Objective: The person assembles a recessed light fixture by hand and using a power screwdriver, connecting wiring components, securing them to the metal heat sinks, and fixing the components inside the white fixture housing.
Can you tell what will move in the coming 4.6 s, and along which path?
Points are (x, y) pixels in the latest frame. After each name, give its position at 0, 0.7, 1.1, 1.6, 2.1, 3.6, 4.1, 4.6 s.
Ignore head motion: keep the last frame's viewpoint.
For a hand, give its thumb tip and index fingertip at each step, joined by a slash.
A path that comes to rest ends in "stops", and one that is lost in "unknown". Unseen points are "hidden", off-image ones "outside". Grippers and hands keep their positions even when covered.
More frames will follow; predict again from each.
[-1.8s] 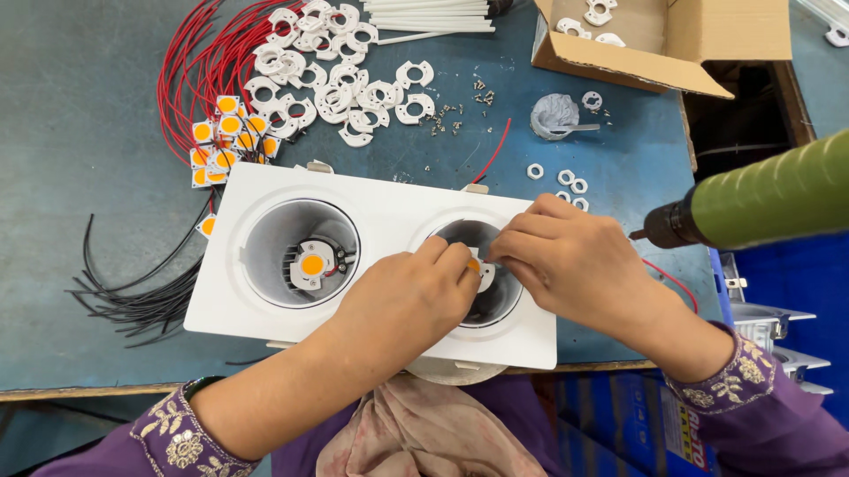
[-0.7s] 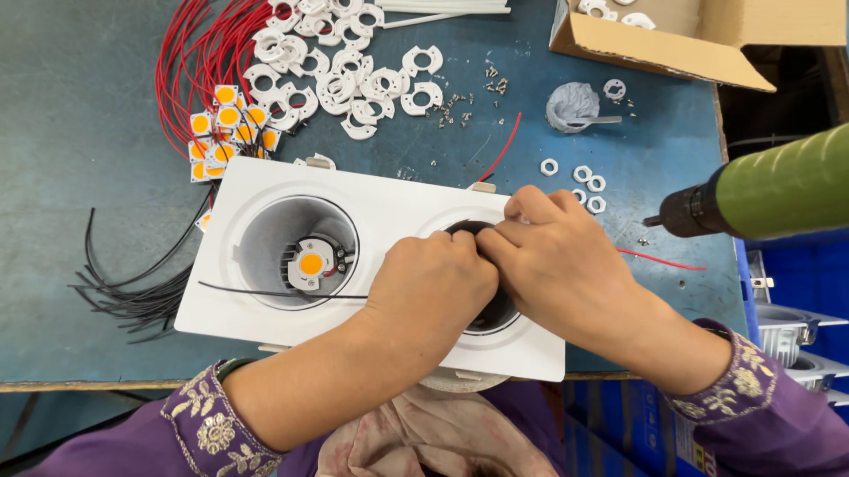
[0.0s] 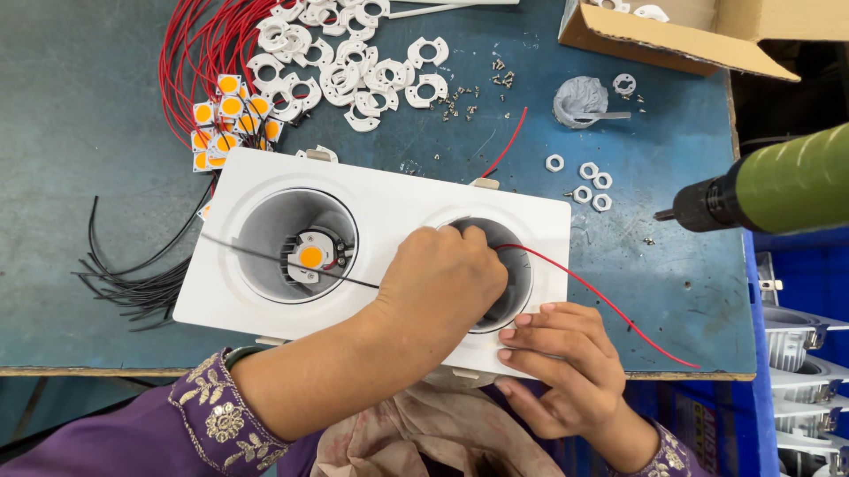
white two-socket light fixture housing: (378, 260) (379, 257) (380, 259) (379, 259) (383, 261) (368, 262) (367, 282) (366, 273)
left hand: (463, 285)/(464, 282) (462, 287)/(466, 281) (460, 290)/(465, 281) (459, 293)/(463, 288) (462, 297)/(467, 289) (405, 357)/(409, 298) (409, 335)/(415, 296) (411, 331)/(423, 294)
right hand: (499, 371)/(509, 352) (500, 365)/(507, 349) (500, 366)/(507, 351) (499, 365)/(505, 349) (492, 378)/(500, 340) (482, 376)/(474, 312) (484, 378)/(476, 324) (474, 371)/(465, 312)

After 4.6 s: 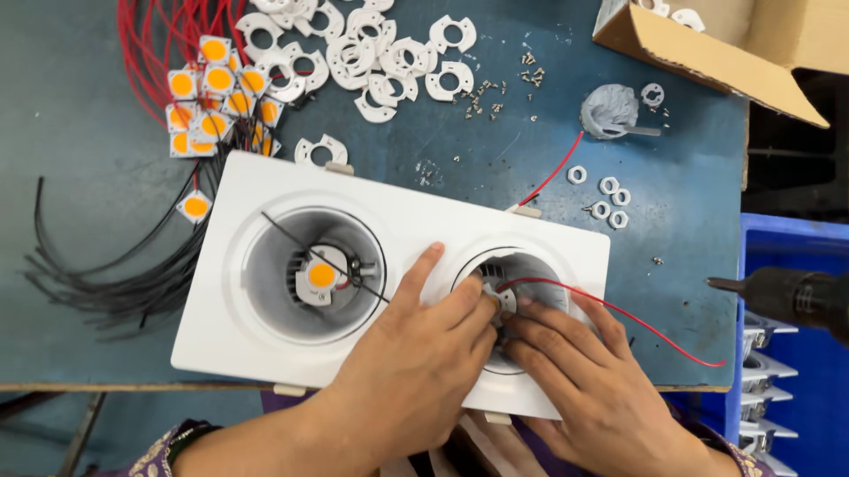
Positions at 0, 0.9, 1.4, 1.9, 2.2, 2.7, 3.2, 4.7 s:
left hand: (464, 369)/(473, 324) (471, 371)/(472, 321) (464, 370)/(475, 322) (471, 369)/(467, 333) (486, 367)/(479, 338) (497, 376)/(477, 346) (489, 367)/(468, 349) (498, 363)/(478, 342)
right hand: (518, 400)/(514, 341) (528, 406)/(526, 341) (530, 414)/(526, 340) (528, 411)/(527, 341) (528, 411)/(527, 340) (570, 439)/(574, 333) (528, 385)/(550, 336) (576, 375)/(535, 324)

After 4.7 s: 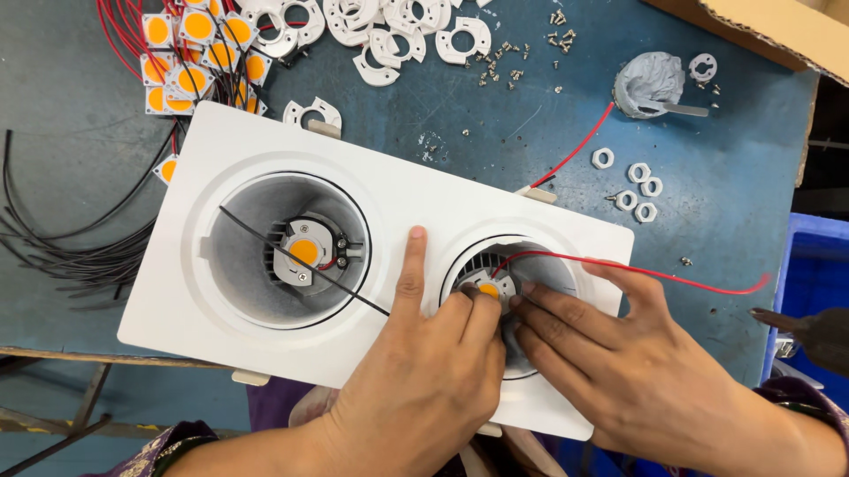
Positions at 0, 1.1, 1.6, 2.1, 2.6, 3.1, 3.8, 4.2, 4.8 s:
LED chip in white holder with red and black wires: (488, 290) (484, 288) (483, 290) (495, 288) (495, 284) (505, 284) stops
small metal screw: (686, 261) (686, 261) (686, 261) (686, 261) (722, 263) (728, 258) hidden hidden (780, 302)
left hand: (480, 360)/(461, 335) (471, 362)/(451, 335) (464, 357)/(465, 315) (472, 354)/(469, 327) (471, 389)/(480, 325) (481, 385)/(484, 319) (484, 384)/(477, 327) (482, 384)/(478, 326) (484, 385)/(473, 334)
right hand: (568, 380)/(527, 320) (651, 408)/(672, 347) (700, 256)/(710, 245) (701, 253)/(710, 250) (713, 257)/(734, 244) (713, 244)/(723, 238) outside (794, 305)/(798, 273) (760, 275)/(783, 252)

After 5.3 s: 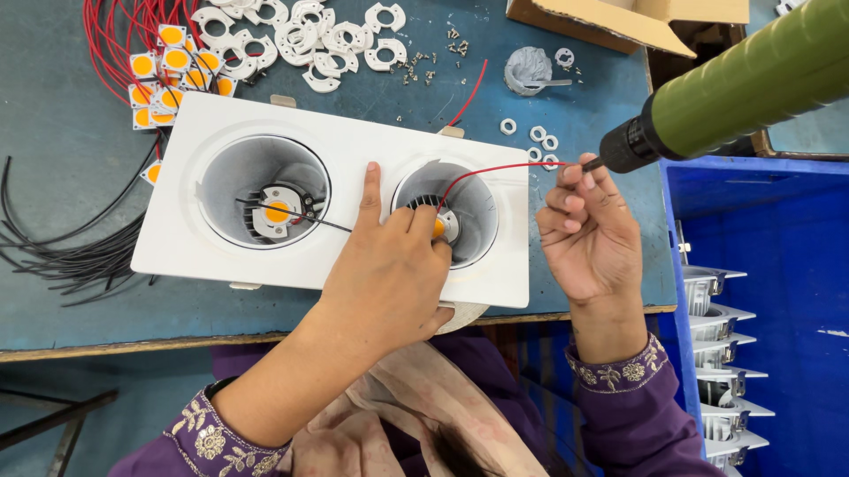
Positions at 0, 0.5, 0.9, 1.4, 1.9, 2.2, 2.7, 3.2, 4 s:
small metal screw: (582, 168) (589, 180) (602, 195) (599, 188) hidden hidden hidden hidden hidden
right hand: (590, 181)/(591, 163) (601, 188)/(597, 173) (615, 202)/(612, 188) (609, 196)/(608, 184) (608, 185)/(589, 167) (661, 161)/(598, 140) (602, 174)/(599, 170) (587, 195)/(593, 184) (637, 207)/(645, 206)

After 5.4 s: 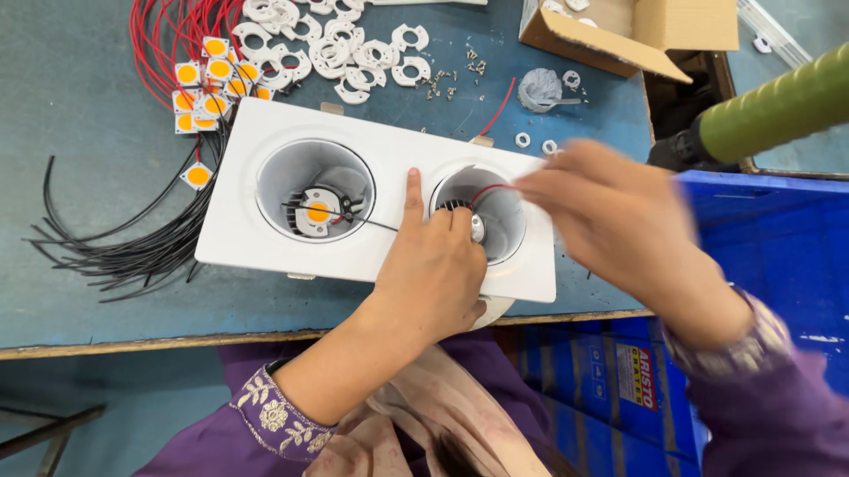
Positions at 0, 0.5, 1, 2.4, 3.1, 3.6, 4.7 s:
green power screwdriver: (763, 113) (809, 93) (710, 113) (647, 90) (713, 122) (753, 141) (746, 188)
left hand: (469, 304)/(455, 266) (467, 310)/(453, 263) (469, 302)/(453, 267) (468, 306)/(451, 263) (467, 305)/(453, 262) (483, 311)/(476, 208) (517, 122)/(520, 123)
right hand: (545, 201)/(526, 192) outside (787, 165)/(654, 84) (754, 135)/(582, 101) outside/(715, 72) outside/(732, 143) (812, 224)/(712, 178)

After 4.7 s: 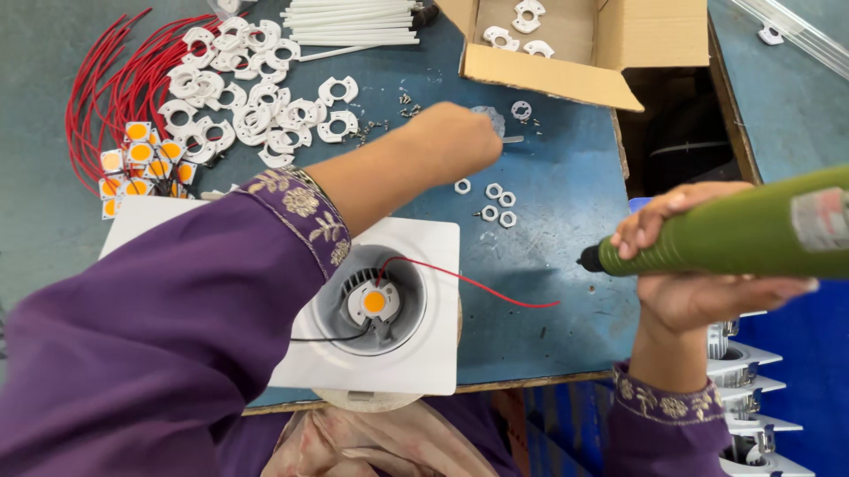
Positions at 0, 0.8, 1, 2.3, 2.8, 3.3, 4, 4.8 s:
green power screwdriver: (730, 235) (748, 253) (750, 253) (649, 241) (595, 247) (581, 258) (582, 261) (572, 273)
small metal screw: hidden hidden hidden (408, 275) (392, 291) (385, 289) (385, 292) (391, 301)
left hand: (464, 153)/(469, 153) (452, 149)/(455, 151) (453, 149)/(457, 153) (391, 282)/(409, 267) (378, 297)/(403, 278) (375, 297)/(404, 273) (377, 303)/(397, 271) (382, 311)/(392, 310)
right hand: (814, 295)/(686, 219) (843, 328)/(713, 243) (845, 327)/(712, 243) outside/(777, 240) (835, 226)/(712, 257) (759, 257)/(698, 269) (809, 291)/(683, 272) (722, 267)/(677, 272)

